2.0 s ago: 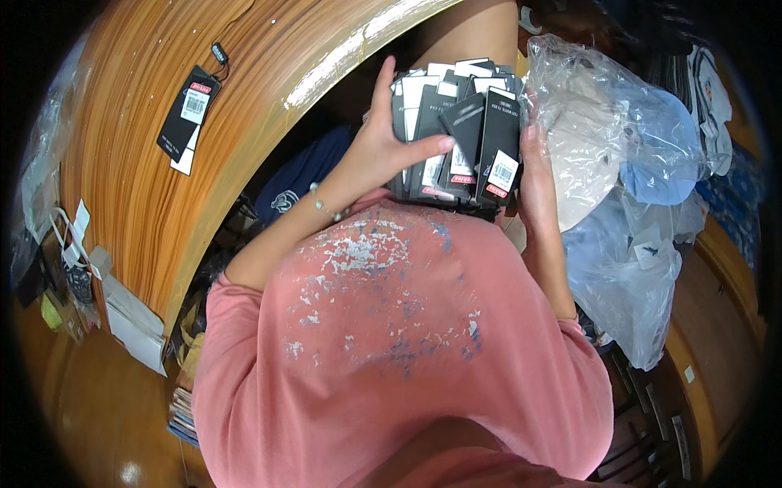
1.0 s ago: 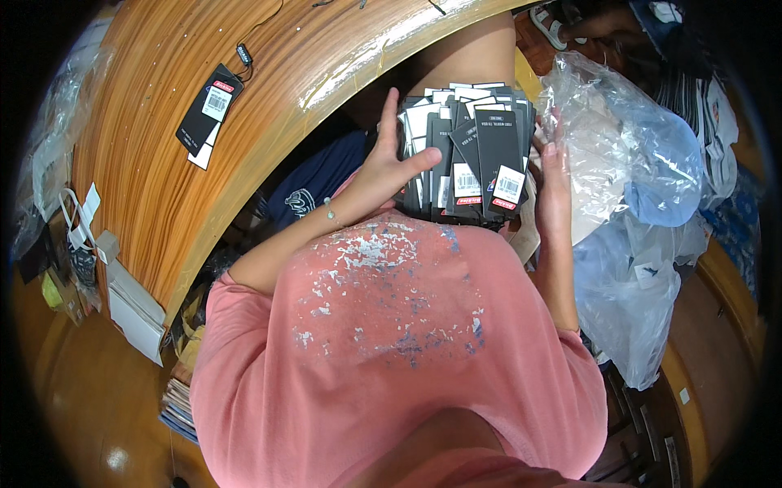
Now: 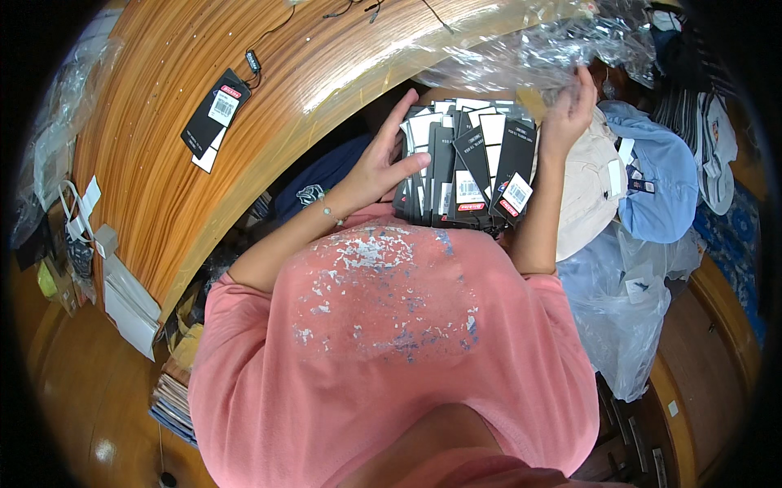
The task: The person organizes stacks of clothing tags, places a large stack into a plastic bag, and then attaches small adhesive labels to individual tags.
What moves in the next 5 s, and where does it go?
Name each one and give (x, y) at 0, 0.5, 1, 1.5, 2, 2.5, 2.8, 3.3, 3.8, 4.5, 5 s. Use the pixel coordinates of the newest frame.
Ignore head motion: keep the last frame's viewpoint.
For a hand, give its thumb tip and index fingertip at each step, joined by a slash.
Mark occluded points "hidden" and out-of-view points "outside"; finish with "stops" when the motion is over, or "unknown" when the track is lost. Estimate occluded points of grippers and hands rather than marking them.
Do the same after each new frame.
large bundle of black clothing tags: (464, 163) (473, 172) (476, 175) (480, 174) (480, 174) (469, 170) (470, 168) (467, 170) (466, 164) stops
clear plastic bag: (544, 55) (532, 67) (536, 68) (542, 70) (527, 67) (521, 69) (515, 67) (516, 67) (509, 68) (516, 73) (508, 73)
left hand: (431, 158)/(414, 94) (405, 113)/(419, 98) (427, 127)/(457, 110) (448, 95)/(460, 69) (446, 92)/(456, 73) (434, 112)/(450, 80) (434, 126)/(449, 95) (425, 129)/(434, 84) (424, 124)/(437, 84) (422, 120)/(439, 80) (405, 131)/(424, 92)
right hand: (569, 91)/(575, 64) (553, 101)/(551, 73) (555, 102)/(554, 76) (539, 108)/(569, 96) (545, 99)/(547, 96) (528, 108)/(534, 101) (525, 126)/(517, 114) (537, 125)/(549, 110) (533, 125)/(526, 102) (550, 122)/(544, 112) (537, 129)/(535, 119)

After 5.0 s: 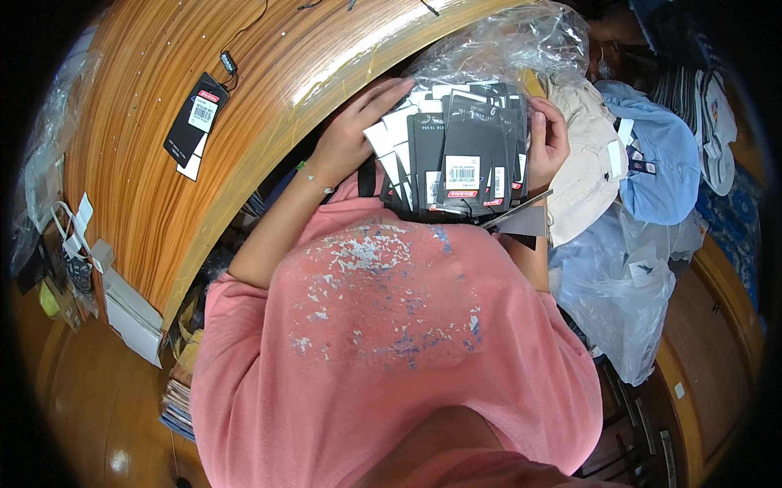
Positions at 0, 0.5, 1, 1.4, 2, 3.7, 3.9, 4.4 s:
large bundle of black clothing tags: (456, 152) (457, 150) (457, 152) (455, 152) (453, 149) (460, 163) (483, 169) (549, 194)
clear plastic bag: (501, 55) (496, 60) (496, 72) (493, 68) (487, 68) (494, 73) (517, 70) (589, 59)
left hand: (395, 120)/(412, 79) (374, 122)/(395, 82) (374, 159)/(387, 144) (366, 142)/(376, 131) (385, 94)/(409, 98) (410, 167)/(418, 115) (466, 176)/(439, 106) (553, 189)/(514, 92)
right hand: (535, 112)/(532, 102) (532, 116)/(529, 108) (529, 119)/(529, 117) (527, 121)/(531, 119) (536, 123)/(541, 115) (520, 179)/(528, 121) (545, 185)/(542, 129) (634, 186)/(607, 152)

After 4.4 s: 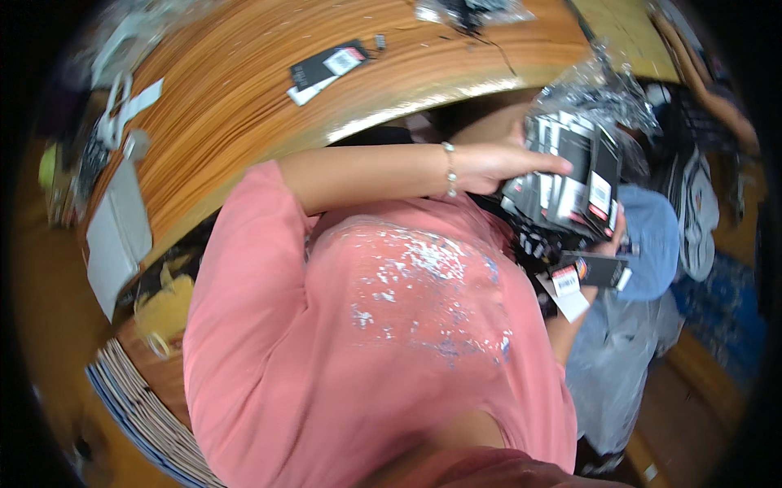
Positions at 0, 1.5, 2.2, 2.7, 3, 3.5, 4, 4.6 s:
large bundle of black clothing tags: (562, 181) (256, 103) (280, 101) (328, 109) (338, 114) (336, 115) (334, 111) (292, 93)
clear plastic bag: (586, 110) (223, 54) (245, 55) (249, 55) (262, 47) stops
left hand: (565, 172)/(538, 133) (174, 146)/(227, 114) (211, 124)/(233, 109) (207, 105)/(225, 89) (224, 82)/(220, 77) (219, 75)/(218, 72) (231, 85)/(236, 78) (211, 77)/(245, 53)
right hand: (620, 207)/(599, 187) (295, 40)/(302, 42) (313, 53)/(343, 49) (333, 63)/(361, 54) (346, 69)/(370, 56) (350, 70)/(371, 57) (350, 69)/(367, 54) (356, 74)/(369, 57)

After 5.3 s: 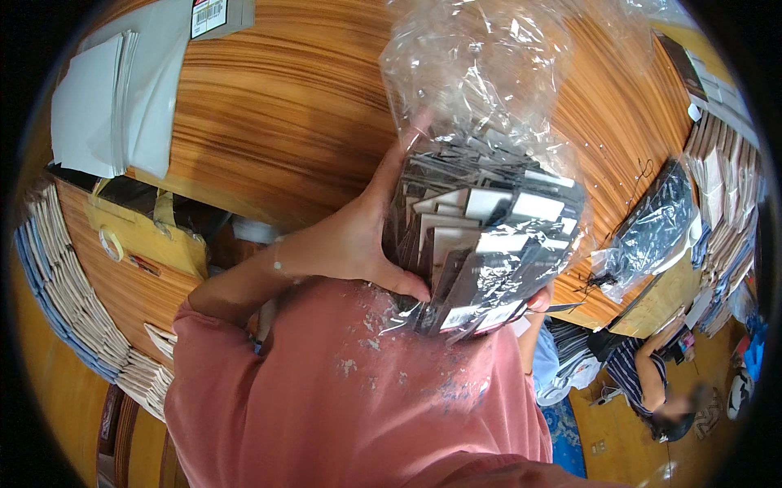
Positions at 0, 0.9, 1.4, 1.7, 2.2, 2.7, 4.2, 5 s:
large bundle of black clothing tags: (484, 238) (455, 237) (457, 230) (459, 231) (458, 236) (462, 235) (478, 224) (422, 182)
clear plastic bag: (479, 128) (447, 111) (472, 116) (495, 124) (491, 128) (491, 132) (513, 204) (464, 185)
left hand: (424, 307)/(419, 119) (400, 306)/(376, 132) (418, 305)/(380, 125) (439, 274)/(384, 105) (422, 305)/(377, 114) (414, 303)/(379, 130) (479, 266)/(522, 248) (491, 268)/(494, 244)
right hand: (527, 301)/(534, 211) (510, 297)/(553, 192) (514, 292)/(555, 202) (522, 300)/(543, 231) (534, 279)/(559, 194) (535, 281)/(545, 207) (507, 280)/(508, 263) (535, 302)/(549, 291)

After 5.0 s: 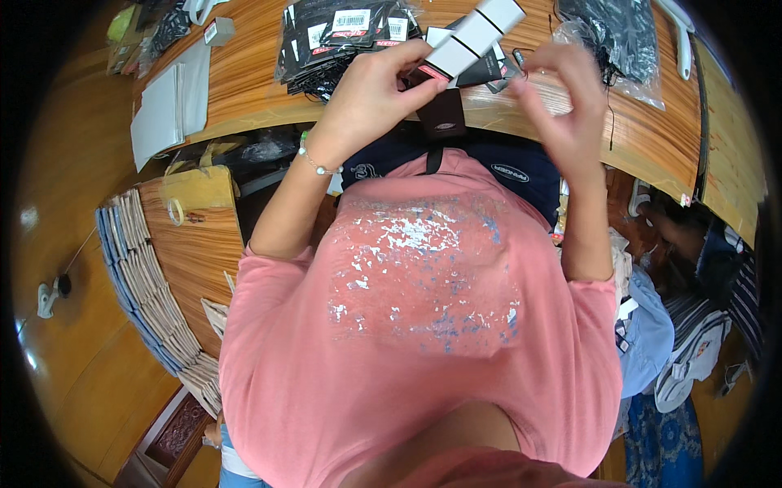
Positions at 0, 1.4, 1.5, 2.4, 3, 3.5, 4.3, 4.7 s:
clear plastic bag: (348, 17) (348, 17) (348, 17) (348, 17) (348, 17) (348, 17) (348, 17) outside
small set of black and white tags: (462, 59) (441, 12) (430, 14) (418, 20) (389, 19) (384, 18) (432, 34) (436, 46)
left hand: (444, 84)/(437, 64) (434, 46)/(421, 23) (421, 36)/(409, 18) (398, 28)/outside (354, 36)/(357, 12) (390, 49)/(388, 25) (400, 77)/(386, 44) (347, 53)/(344, 33)
right hand: (505, 84)/(517, 68) (455, 117)/(426, 97) (445, 103)/(418, 89) (445, 32)/(446, 17) (466, 74)/(450, 51) (416, 30)/(397, 23) (405, 63)/(419, 30) (417, 70)/(422, 35)

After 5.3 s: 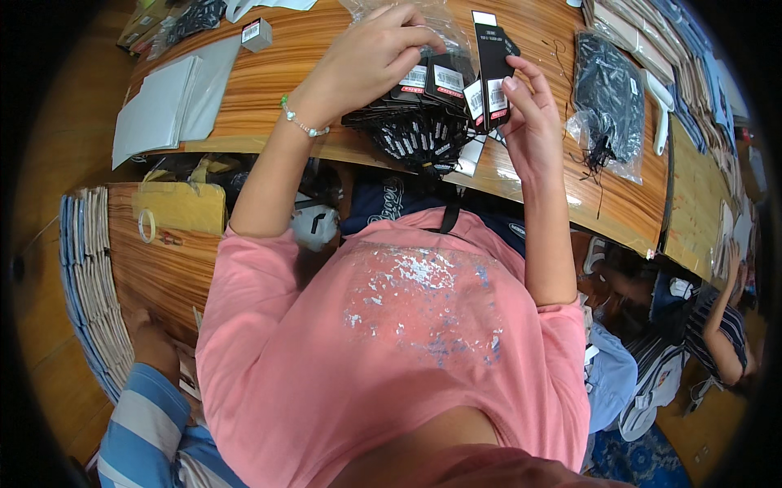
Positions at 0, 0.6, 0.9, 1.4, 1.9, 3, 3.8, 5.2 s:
large bundle of black clothing tags: (413, 98) (408, 98) (415, 84) (429, 89) (431, 83) (391, 76) (375, 81) (376, 65)
clear plastic bag: (409, 27) (406, 23) (406, 16) (406, 16) (408, 17) (353, 8) (329, 33) (352, 2)
small set of black and white tags: (492, 73) (454, 91) (455, 103) (460, 88) hidden hidden hidden hidden
left hand: (411, 45)/(433, 40) (451, 26)/(459, 16) (460, 121)/(466, 76) (450, 79)/(462, 66) (422, 123)/(443, 103) (361, 105)/(361, 85) (308, 85)/(308, 73) (326, 93)/(315, 61)
right hand: (501, 85)/(508, 59) (472, 98)/(465, 73) (464, 78)/(476, 69) (452, 128)/(466, 92) (502, 132)/(504, 117) (392, 142)/(436, 93) (394, 126)/(426, 88) (400, 125)/(417, 67)

